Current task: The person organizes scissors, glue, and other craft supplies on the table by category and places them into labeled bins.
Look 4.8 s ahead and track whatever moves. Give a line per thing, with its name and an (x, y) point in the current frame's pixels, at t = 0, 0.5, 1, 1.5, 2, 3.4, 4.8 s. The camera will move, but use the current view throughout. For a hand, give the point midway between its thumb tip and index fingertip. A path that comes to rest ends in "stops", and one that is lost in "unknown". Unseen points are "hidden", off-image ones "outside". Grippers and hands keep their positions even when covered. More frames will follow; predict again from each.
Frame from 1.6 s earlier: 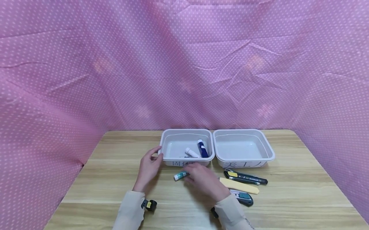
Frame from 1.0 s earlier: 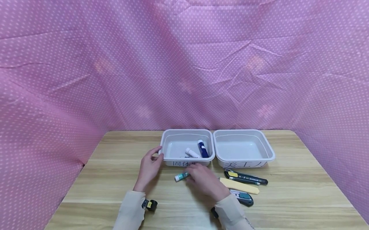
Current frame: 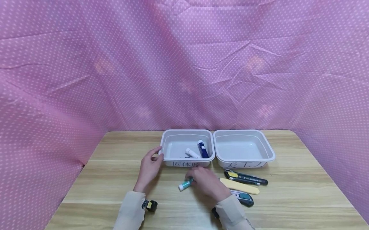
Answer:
green and white glue stick: (187, 184) (187, 184) (186, 181) (186, 175) (190, 168) (207, 151) (209, 155)
right hand: (186, 181) (187, 183) (186, 181) (186, 175) (190, 169) (207, 154) (205, 155)

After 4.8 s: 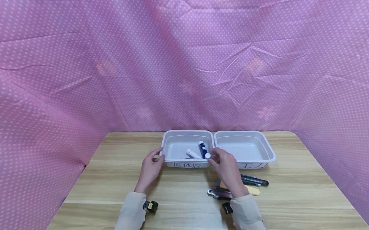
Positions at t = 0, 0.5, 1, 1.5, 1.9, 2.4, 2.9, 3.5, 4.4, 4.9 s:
green and white glue stick: (210, 156) (205, 156) (193, 153) (180, 149) stops
right hand: (206, 156) (202, 158) (195, 162) (196, 160) (200, 161) (210, 167) (222, 178) (233, 192) (236, 199) (234, 201)

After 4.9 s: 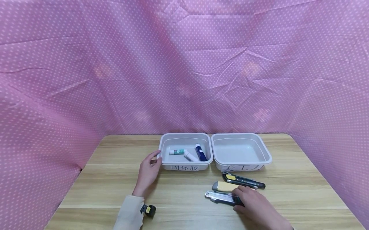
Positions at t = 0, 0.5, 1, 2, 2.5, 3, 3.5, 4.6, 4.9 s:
silver, black and teal utility knife: (229, 199) (228, 200) (229, 201) (233, 187) (238, 178) (241, 166) (244, 155) (240, 154) (240, 154)
right hand: (231, 202) (230, 202) (230, 202) (235, 190) (241, 180) (245, 170) (248, 159) (244, 157) (243, 156)

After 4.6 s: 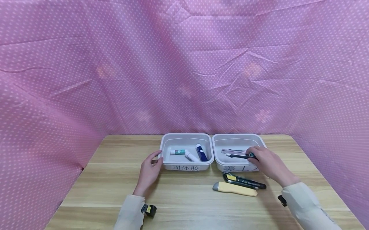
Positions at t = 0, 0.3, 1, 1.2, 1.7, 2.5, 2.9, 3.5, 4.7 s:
silver, black and teal utility knife: (241, 154) (240, 154) (242, 163) stops
right hand: (245, 158) (243, 157) (245, 156) (245, 156) (246, 158) (242, 160) (239, 165) (235, 175) (233, 187)

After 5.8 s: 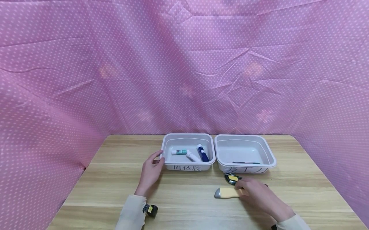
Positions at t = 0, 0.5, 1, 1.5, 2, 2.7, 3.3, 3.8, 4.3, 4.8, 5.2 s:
pale yellow utility knife: (237, 192) (238, 195) (237, 194) (238, 190) (239, 183) (239, 174) (243, 165) (244, 159) stops
right hand: (234, 192) (234, 196) (234, 195) (236, 190) (237, 185) (237, 175) (243, 167) (246, 161) stops

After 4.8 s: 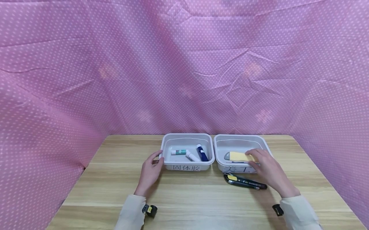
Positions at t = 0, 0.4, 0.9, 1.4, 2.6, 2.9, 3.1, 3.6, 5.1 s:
right hand: (244, 159) (244, 160) (244, 161) (244, 162) (242, 176) (242, 179) (241, 180) (240, 182) (241, 185)

